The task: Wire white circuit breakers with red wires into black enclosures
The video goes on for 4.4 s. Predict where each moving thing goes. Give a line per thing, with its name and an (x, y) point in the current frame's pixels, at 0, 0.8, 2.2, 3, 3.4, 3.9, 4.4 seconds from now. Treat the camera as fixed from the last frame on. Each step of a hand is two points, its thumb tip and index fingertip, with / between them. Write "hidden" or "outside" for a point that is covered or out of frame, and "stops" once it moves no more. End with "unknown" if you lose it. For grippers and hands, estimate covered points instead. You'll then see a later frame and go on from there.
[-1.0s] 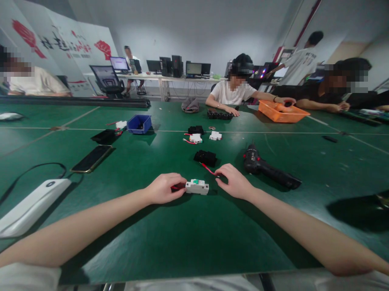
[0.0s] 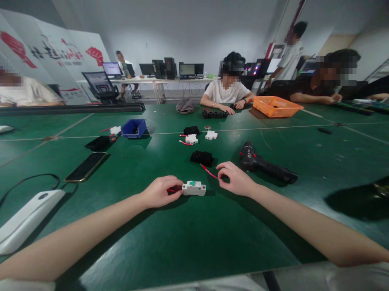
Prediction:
red wire with ring terminal: (209, 172) (212, 198) (214, 188) (212, 189) (212, 189) (212, 188) (210, 185)
right hand: (220, 181)/(220, 182) (218, 200)/(209, 194) (223, 189)/(220, 190) (221, 191)/(217, 192) (221, 191)/(218, 191) (221, 192)/(218, 191) (216, 188)/(215, 189)

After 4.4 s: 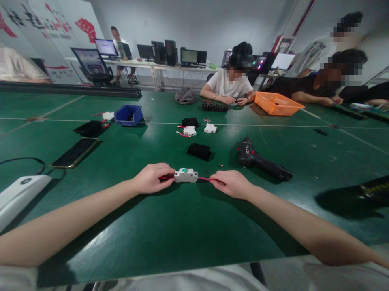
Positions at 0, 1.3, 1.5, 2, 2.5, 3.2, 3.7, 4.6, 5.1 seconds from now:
red wire with ring terminal: (207, 179) (207, 179) (207, 179) (206, 177) (207, 177) (199, 174) stops
black cordless drill: (259, 161) (259, 161) (259, 161) (259, 161) (259, 161) (249, 154) (247, 153) (244, 178) (244, 181)
left hand: (174, 179)/(177, 175) (174, 179)/(177, 173) (174, 178)/(177, 172) (174, 177)/(177, 173) (174, 177)/(177, 169) (178, 182)/(189, 170) (176, 178)/(181, 168) stops
right hand: (212, 182)/(211, 182) (212, 183)/(211, 182) (212, 183)/(210, 181) (210, 180)/(208, 179) (210, 182)/(207, 177) (251, 163)/(252, 152) (248, 162)/(252, 157) (251, 177)/(229, 186) (252, 180)/(229, 190)

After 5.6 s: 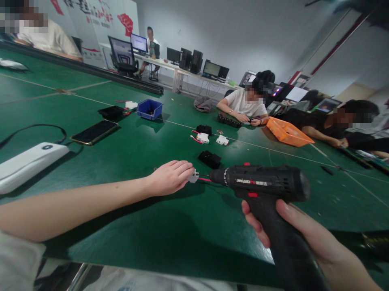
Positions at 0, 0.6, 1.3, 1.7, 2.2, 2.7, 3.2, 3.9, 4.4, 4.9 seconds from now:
white circuit breaker with green switch: (193, 176) (193, 176) (191, 175) (192, 176) hidden hidden hidden hidden (184, 171) (184, 173)
red wire with ring terminal: (205, 180) (205, 180) (213, 178) (213, 178) (209, 181) (206, 180) stops
black cordless drill: (269, 200) (288, 189) (272, 172) (259, 174) (257, 174) (274, 182) stops
black plastic enclosure: (210, 159) (210, 159) (210, 159) (210, 159) (210, 159) (210, 159) (210, 159) (210, 159) (210, 159) (215, 169)
left hand: (187, 180)/(194, 171) (187, 180)/(194, 171) (187, 177)/(189, 171) (185, 179)/(196, 174) (188, 181)/(193, 177) (188, 180)/(189, 178) stops
right hand: (275, 202)/(247, 204) (296, 189)/(263, 186) (256, 172)/(263, 176) (245, 178)/(254, 178) (247, 181)/(254, 174) (231, 183)/(228, 178) (233, 181)/(229, 180) (220, 189)/(216, 179) (220, 190)/(216, 177) (226, 191)/(222, 185)

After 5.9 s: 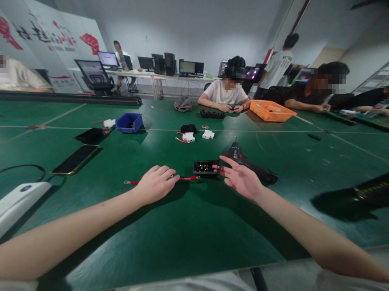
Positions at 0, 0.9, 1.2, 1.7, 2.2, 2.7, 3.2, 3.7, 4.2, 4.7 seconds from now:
black plastic enclosure: (207, 168) (211, 175) (210, 178) (206, 181) (207, 180) (208, 183) stops
right hand: (230, 169)/(220, 156) (235, 166)/(223, 163) (231, 167)/(221, 166) (226, 171)/(214, 171) (214, 188)/(212, 169) (213, 191)/(212, 177) (214, 192)/(213, 178) (223, 181)/(218, 169) (227, 171)/(223, 170) (223, 173)/(225, 176)

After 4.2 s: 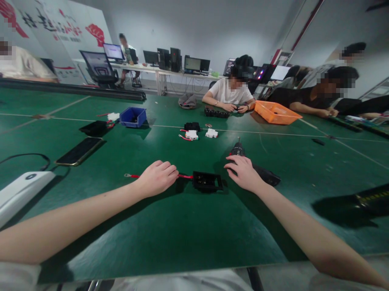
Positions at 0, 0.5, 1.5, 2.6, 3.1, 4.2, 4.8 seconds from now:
right hand: (229, 170)/(225, 169) (225, 172)/(227, 175) (227, 179)/(223, 175) (231, 174)/(223, 172) (227, 174)/(228, 175) (226, 173)/(226, 175) (226, 178)/(227, 177)

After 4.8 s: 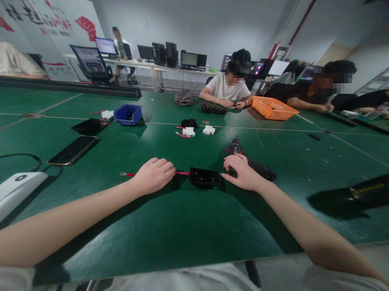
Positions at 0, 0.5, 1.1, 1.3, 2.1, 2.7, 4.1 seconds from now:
right hand: (223, 175)/(225, 173) (222, 172)/(221, 170) (223, 171)/(219, 168) (225, 166)/(220, 161) (227, 163)/(223, 162) (221, 167)/(221, 167) (222, 170)/(224, 172)

